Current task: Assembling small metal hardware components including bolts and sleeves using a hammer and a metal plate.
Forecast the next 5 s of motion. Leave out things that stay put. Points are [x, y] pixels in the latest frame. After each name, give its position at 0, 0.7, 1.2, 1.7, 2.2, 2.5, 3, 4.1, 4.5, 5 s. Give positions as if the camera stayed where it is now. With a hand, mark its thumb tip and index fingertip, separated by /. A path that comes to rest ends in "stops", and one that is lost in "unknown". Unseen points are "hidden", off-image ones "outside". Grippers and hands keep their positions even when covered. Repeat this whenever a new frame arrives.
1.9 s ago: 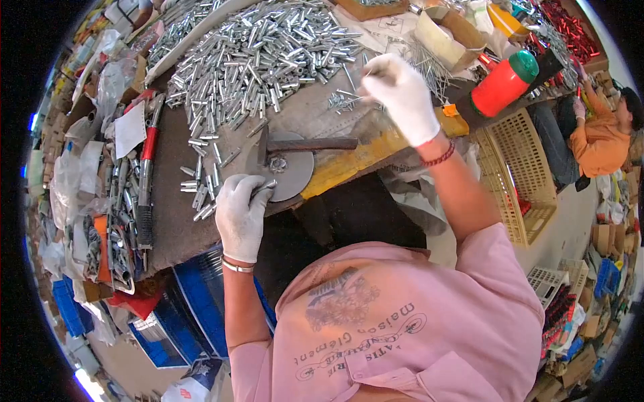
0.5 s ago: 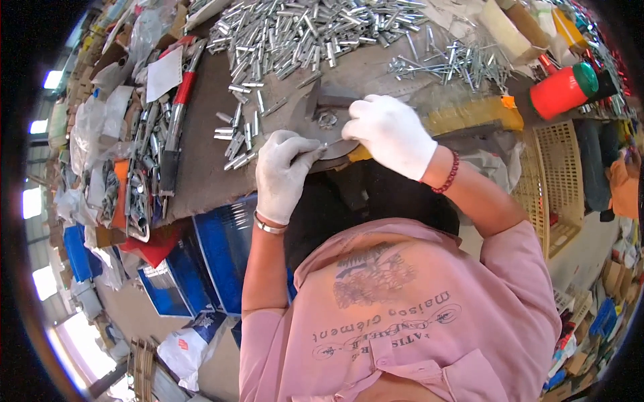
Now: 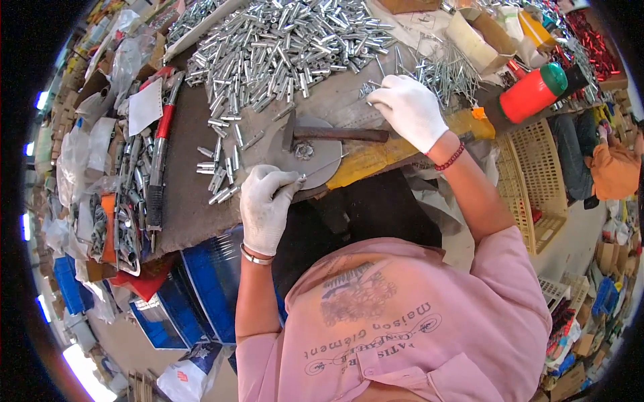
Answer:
hammer with dark handle: [330, 133] [330, 133] [330, 133] [330, 133] [330, 133] [330, 133] [323, 134] [324, 152] [320, 139] [320, 139]
thin metal rod bolt: [326, 166] hidden hidden hidden hidden hidden [331, 171] [326, 170] [322, 183] [321, 209]
left hand: [297, 185]/[293, 180] [301, 188]/[297, 180] [302, 189]/[297, 183] [304, 190]/[296, 183] [300, 183]/[297, 179] [303, 188]/[297, 184] [300, 186]/[295, 182] [298, 189]/[295, 181] [297, 190]/[293, 181] [300, 204]/[284, 181]
right hand: [381, 102]/[380, 102] [313, 177]/[313, 174] [313, 178]/[313, 175] [313, 178]/[315, 176] [314, 165]/[315, 159] [312, 176]/[315, 171] [344, 141]/[330, 127] [352, 165]/[333, 148] [340, 185]/[343, 178] [331, 226]/[326, 220]

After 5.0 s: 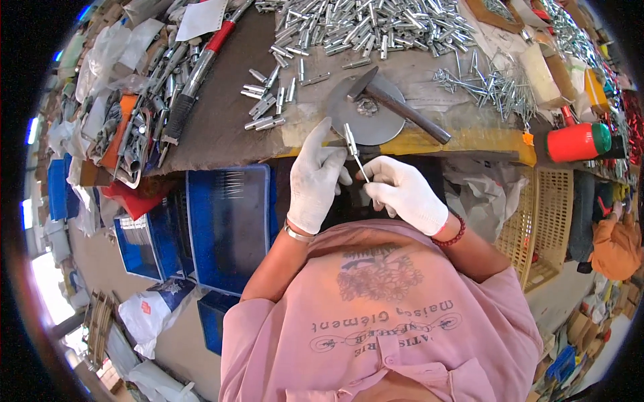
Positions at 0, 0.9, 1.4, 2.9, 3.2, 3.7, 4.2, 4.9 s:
thin metal rod bolt: [361, 169] [251, 212] hidden hidden hidden hidden hidden hidden
silver metal sleeve: [270, 124] [270, 124] [270, 124] [352, 126] [350, 122] [348, 128] stops
thin metal rod bolt: hidden hidden hidden [387, 127] [368, 125] [360, 129] [360, 131] [379, 128]
left hand: [339, 158]/[329, 130] [238, 211]/[232, 210] [228, 205]/[224, 206] [345, 131]/[342, 125] [346, 130]/[343, 122] [340, 132]/[338, 126] [340, 135]/[341, 128] [343, 138]/[341, 132]
right hand: [367, 189]/[361, 182] [411, 129]/[397, 109] [407, 133]/[394, 115] [405, 128]/[402, 123] [385, 129]/[384, 127] [379, 128]/[376, 128] [376, 132]/[372, 130] [445, 93]/[447, 93]

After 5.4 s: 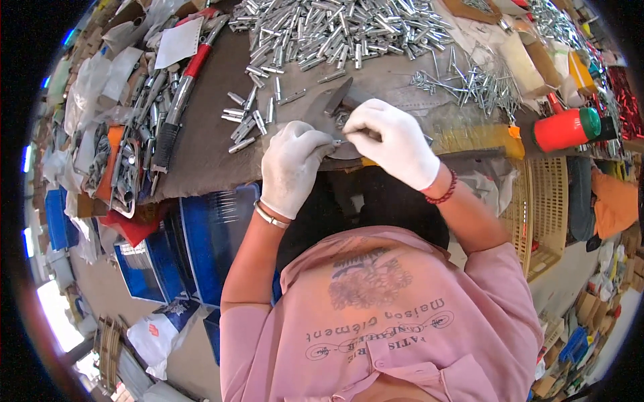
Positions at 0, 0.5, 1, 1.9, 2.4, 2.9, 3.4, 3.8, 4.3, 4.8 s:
hammer with dark handle: [352, 104] [352, 104] [379, 110] [367, 113] stops
silver metal sleeve: [334, 143] [333, 142] [335, 142] [331, 147] [327, 153] [229, 208] hidden hidden hidden hidden
thin metal rod bolt: [346, 141] [356, 141] [365, 141] [353, 159] [342, 184] [253, 223] [247, 230] hidden hidden hidden
silver metal sleeve: [241, 145] [241, 145] [241, 145] [241, 145] [241, 145] [241, 145] [241, 145] [241, 145] [241, 145] [242, 129]
left hand: [327, 150]/[327, 144] [327, 148]/[327, 142] [331, 149]/[327, 144] [325, 153]/[324, 140] [324, 173]/[307, 146] [235, 215]/[223, 208] [235, 225]/[226, 225] [230, 214]/[224, 221] [227, 160]/[223, 155] [241, 144]/[239, 136]
right hand: [358, 132]/[355, 128] [347, 140]/[344, 135] [400, 130]/[390, 104] [370, 170]/[372, 161] [348, 206]/[340, 196] [391, 142]/[376, 114] [397, 141]/[384, 119] [397, 147]/[382, 130] [360, 167]/[354, 155] [443, 88]/[444, 89]

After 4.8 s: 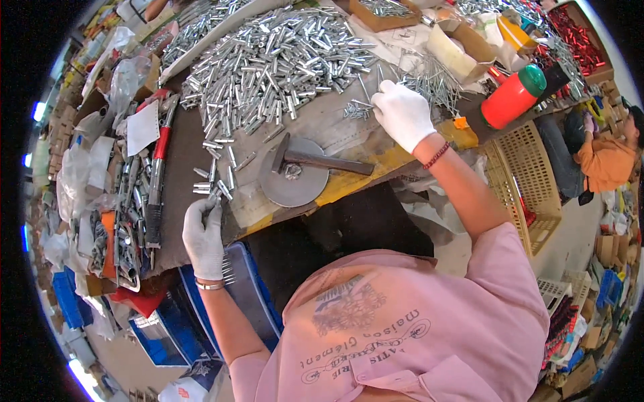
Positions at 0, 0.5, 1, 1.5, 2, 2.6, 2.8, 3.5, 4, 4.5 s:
silver metal sleeve: [212, 198] [286, 190] [290, 187] [290, 192] [289, 193] [289, 194] [293, 189] [289, 192] stops
left hand: [216, 211]/[212, 204] [281, 195]/[278, 187] [286, 196]/[283, 187] [286, 198]/[282, 193] stops
right hand: [380, 107]/[381, 107] [325, 176]/[324, 175] [322, 178]/[320, 178] [318, 179]/[317, 178] [376, 110]/[377, 110] [370, 114]/[373, 110] [376, 110]/[377, 105] [363, 112]/[364, 110] [299, 182]/[299, 181] [303, 184]/[300, 184]

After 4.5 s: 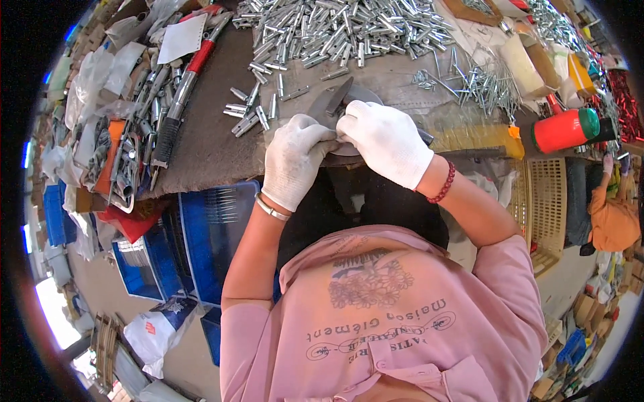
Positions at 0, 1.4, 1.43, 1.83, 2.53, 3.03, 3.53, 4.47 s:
hammer with dark handle: [350, 100] [377, 119] [378, 115] [380, 107] stops
thin metal rod bolt: hidden hidden hidden hidden [348, 158] [360, 162] [352, 178] [254, 236]
left hand: [332, 146]/[329, 140] [333, 138]/[330, 133] [334, 136]/[331, 133] [319, 151]/[317, 140] [322, 155]/[321, 144] [316, 145]/[317, 125] [330, 169]/[315, 141] [237, 230]/[230, 231]
right hand: [352, 136]/[350, 135] [402, 146]/[384, 123] [402, 144]/[386, 119] [363, 155]/[373, 144] [366, 170]/[366, 168] [370, 175]/[364, 170] [358, 197]/[351, 188] [395, 141]/[381, 117]

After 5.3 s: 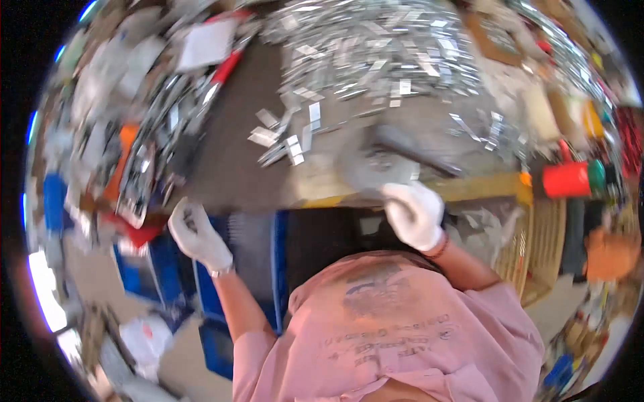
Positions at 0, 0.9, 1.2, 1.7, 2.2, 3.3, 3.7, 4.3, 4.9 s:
thin metal rod bolt: hidden hidden hidden hidden hidden hidden [467, 110] [435, 134] [394, 164]
left hand: [199, 208]/[189, 203] [292, 159]/[282, 149] [296, 162]/[284, 158] [293, 163]/[285, 158] [280, 158]/[276, 152] [272, 158]/[272, 151] [275, 159]/[272, 154] [300, 172]/[305, 162] [366, 178]/[361, 174]
right hand: [386, 201]/[381, 190] [364, 215]/[364, 202] [364, 213]/[364, 202] [362, 209]/[364, 199] [375, 204]/[375, 197] [478, 138]/[488, 129] [478, 119]/[481, 110] [486, 129]/[486, 123] [405, 161]/[405, 160]

